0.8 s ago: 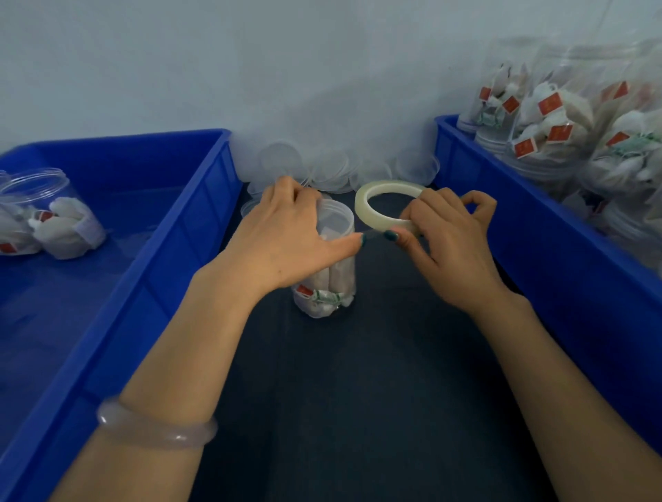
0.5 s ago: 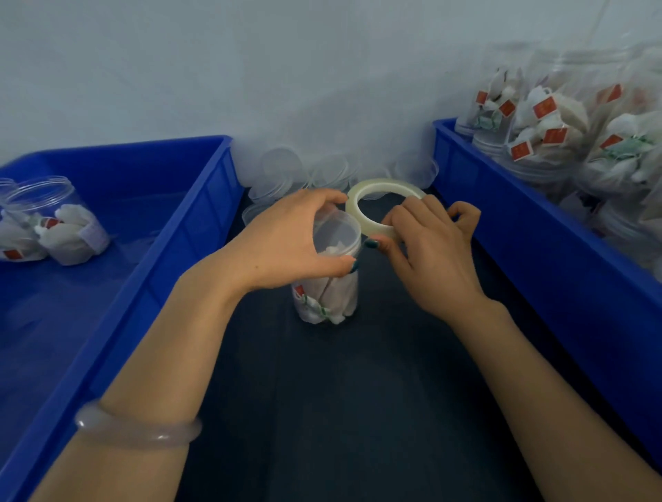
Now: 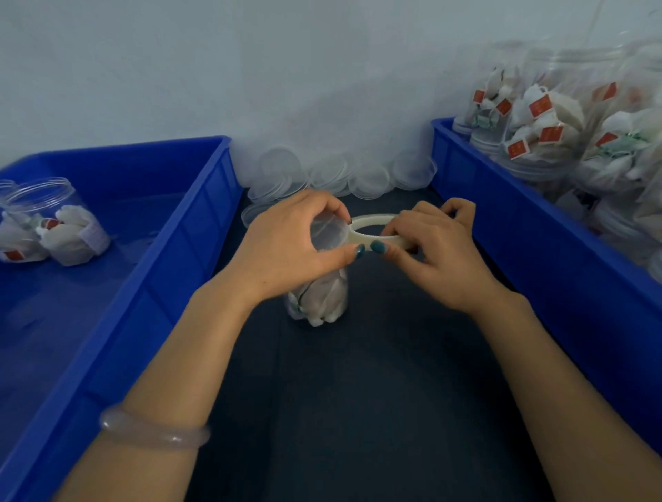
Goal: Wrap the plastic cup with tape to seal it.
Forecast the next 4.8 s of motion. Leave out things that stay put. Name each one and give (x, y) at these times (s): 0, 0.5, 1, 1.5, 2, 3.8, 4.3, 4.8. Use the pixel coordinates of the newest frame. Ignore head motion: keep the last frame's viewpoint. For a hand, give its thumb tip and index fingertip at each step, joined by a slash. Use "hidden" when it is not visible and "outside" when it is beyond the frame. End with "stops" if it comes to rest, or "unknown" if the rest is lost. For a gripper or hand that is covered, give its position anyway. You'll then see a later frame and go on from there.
clear plastic cup of tea bags: (318, 272) (318, 272) (322, 274) (321, 278) (333, 283) (342, 216) (519, 70) outside
roll of clear tape: (381, 232) (392, 203) (381, 205) (376, 213) (400, 195) hidden (366, 252) (366, 252)
left hand: (363, 247)/(349, 217) (361, 256)/(339, 209) (373, 243)/(332, 199) (382, 255)/(343, 192) (379, 265)/(363, 193) (309, 234)/(322, 221) (310, 253)/(333, 251) (321, 269)/(339, 262)
right hand: (375, 235)/(383, 250) (376, 223)/(395, 229) (385, 232)/(372, 232) (378, 229)/(367, 237) (394, 210)/(391, 213) (317, 226)/(361, 147) unknown

